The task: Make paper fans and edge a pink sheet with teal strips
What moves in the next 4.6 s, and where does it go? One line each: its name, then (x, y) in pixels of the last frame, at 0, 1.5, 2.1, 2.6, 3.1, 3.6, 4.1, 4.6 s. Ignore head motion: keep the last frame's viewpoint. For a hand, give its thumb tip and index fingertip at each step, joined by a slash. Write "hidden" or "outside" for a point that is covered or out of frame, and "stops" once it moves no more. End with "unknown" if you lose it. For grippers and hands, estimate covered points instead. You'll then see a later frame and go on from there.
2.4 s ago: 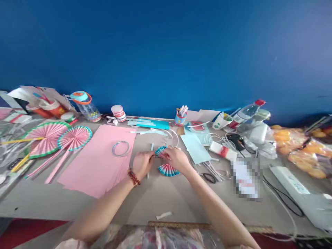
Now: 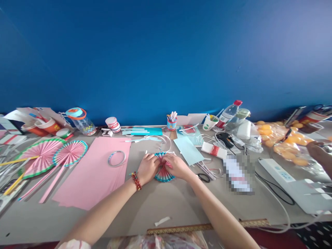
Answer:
light teal paper handle strip: hidden (155, 169) (155, 168) (150, 170) (144, 175) stops
light teal paper handle strip: (146, 154) (146, 154) (146, 154) (146, 154) (146, 154) (146, 154) (143, 166) (142, 171)
left hand: (160, 163)/(160, 165) (153, 168)/(152, 166) (150, 166)/(150, 167) (145, 170)/(147, 164) (138, 166)/(139, 169) (142, 171)/(142, 175) (143, 166)/(142, 167) (145, 165)/(144, 167)
right hand: (167, 165)/(163, 165) (167, 164)/(163, 165) (166, 164)/(163, 166) (166, 164)/(162, 166) (169, 163)/(166, 163) (160, 165)/(157, 166) (167, 168)/(165, 168) (163, 171)/(161, 168)

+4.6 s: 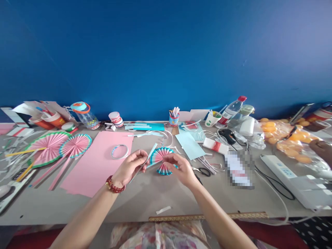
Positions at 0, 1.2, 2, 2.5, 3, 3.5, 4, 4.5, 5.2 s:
small pink pleated fan with teal edge: (163, 160) (163, 160) (162, 160) (159, 158) (158, 157) (158, 158) (160, 159) (160, 156) (161, 150)
light teal paper handle strip: (145, 160) (159, 184) (153, 168) (151, 164) (148, 164) (149, 164) (151, 163) (151, 161) (158, 165)
left hand: (148, 157)/(146, 159) (146, 165)/(151, 154) (150, 170)/(150, 173) (153, 173)/(154, 174) (155, 172)/(155, 175) (154, 171)/(157, 171) (155, 171)/(157, 171) (150, 165)/(149, 169) (157, 170)/(156, 174)
right hand: (165, 163)/(163, 160) (158, 185)/(161, 185) (168, 161)/(164, 159) (168, 161)/(161, 159) (167, 161)/(162, 163) (167, 161)/(163, 163) (167, 161)/(163, 163) (166, 159)/(161, 154) (167, 163)/(170, 161)

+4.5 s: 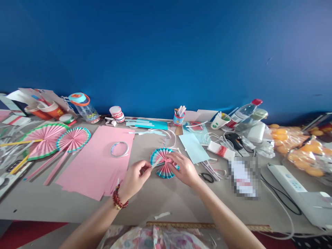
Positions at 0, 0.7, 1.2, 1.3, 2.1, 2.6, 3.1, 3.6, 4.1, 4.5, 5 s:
light teal paper handle strip: (154, 167) (161, 173) (162, 173) (162, 173) (164, 169) (166, 186) (163, 169) (164, 170) (165, 173) (169, 178) (170, 182)
left hand: (150, 168)/(150, 172) (158, 175)/(158, 179) (155, 179)/(156, 183) (156, 179)/(157, 184) (165, 167)/(164, 171) (159, 165)/(160, 170) (159, 169)/(161, 175) (159, 173)/(161, 177) (157, 170)/(159, 175) (151, 162)/(156, 167) (149, 158)/(151, 164)
right hand: (168, 163)/(164, 157) (170, 170)/(174, 168) (166, 172)/(170, 168) (166, 173)/(170, 167) (164, 174)/(170, 169) (166, 173)/(164, 173) (168, 172)/(163, 173) (169, 173)/(164, 176) (171, 172)/(169, 176) (173, 170)/(173, 175) (175, 172)/(175, 179)

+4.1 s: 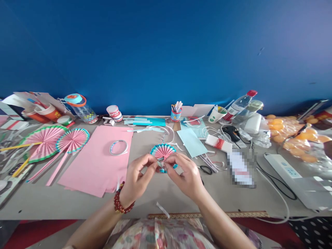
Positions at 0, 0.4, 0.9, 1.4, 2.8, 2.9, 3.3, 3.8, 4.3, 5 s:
light teal paper handle strip: (162, 166) (167, 171) (168, 174) (167, 171) (158, 161) (159, 161) (159, 158) (162, 158) stops
black-handled scissors: (203, 170) (203, 170) (203, 170) (203, 170) (196, 169) (198, 171) (200, 174) (191, 171) (182, 168) (182, 170)
short piece of white tape backing: hidden (164, 163) (166, 164) (164, 166) (160, 169) (162, 169) (162, 163) (166, 163) (163, 165) (163, 165)
left hand: (155, 163)/(158, 168) (149, 156)/(154, 161) (147, 152)/(149, 158) (160, 164)/(162, 163) (155, 163)/(156, 164) (156, 163)/(157, 165) (158, 159)/(158, 160) (162, 158)/(161, 162) (161, 159)/(160, 163) (160, 160)/(160, 162)
right hand: (168, 165)/(167, 169) (170, 162)/(171, 168) (173, 165)/(173, 171) (170, 168)/(169, 173) (198, 172)/(200, 169) (203, 175)/(206, 169) (206, 178)/(208, 178) (197, 177)/(196, 172) (189, 172)/(188, 167) (189, 173)/(189, 167)

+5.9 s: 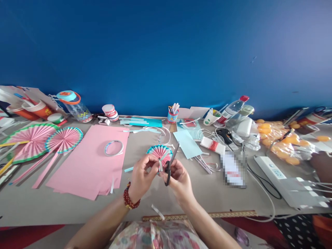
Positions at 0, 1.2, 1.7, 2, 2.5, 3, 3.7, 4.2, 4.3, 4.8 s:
light teal paper handle strip: (160, 161) (159, 160) (159, 160) (155, 160) (143, 164) (146, 168) (149, 167) (150, 166) (149, 165) (153, 164)
black-handled scissors: (170, 166) (179, 166) (181, 167) (194, 173) (192, 176) (195, 179) stops
short piece of white tape backing: (161, 167) (162, 161) (157, 180) (153, 193) stops
left hand: (158, 162)/(158, 165) (158, 161)/(158, 162) (159, 162)/(158, 164) (155, 161)/(154, 162) (140, 165)/(140, 168) (141, 170)/(142, 172) (144, 170)/(145, 171) (146, 170)/(147, 170) (145, 170)/(146, 171) (151, 173)/(154, 173)
right hand: (159, 175)/(169, 171) (184, 169)/(183, 165) (186, 168)/(186, 167) (196, 174)/(199, 172) (197, 183)/(201, 181) (167, 162)/(159, 160) (165, 161)/(160, 161) (164, 161)/(161, 160) (163, 164)/(162, 162) (154, 167)/(154, 169)

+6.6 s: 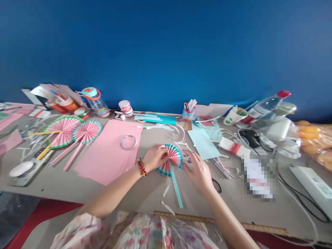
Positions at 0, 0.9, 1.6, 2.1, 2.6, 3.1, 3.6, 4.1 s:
light teal paper handle strip: (186, 158) (183, 158) (179, 163) (178, 161) stops
right hand: (184, 162)/(183, 152) (181, 160)/(179, 147) (181, 170)/(178, 170) (183, 163)/(182, 165) (182, 162)/(180, 163) (181, 161)/(180, 161) stops

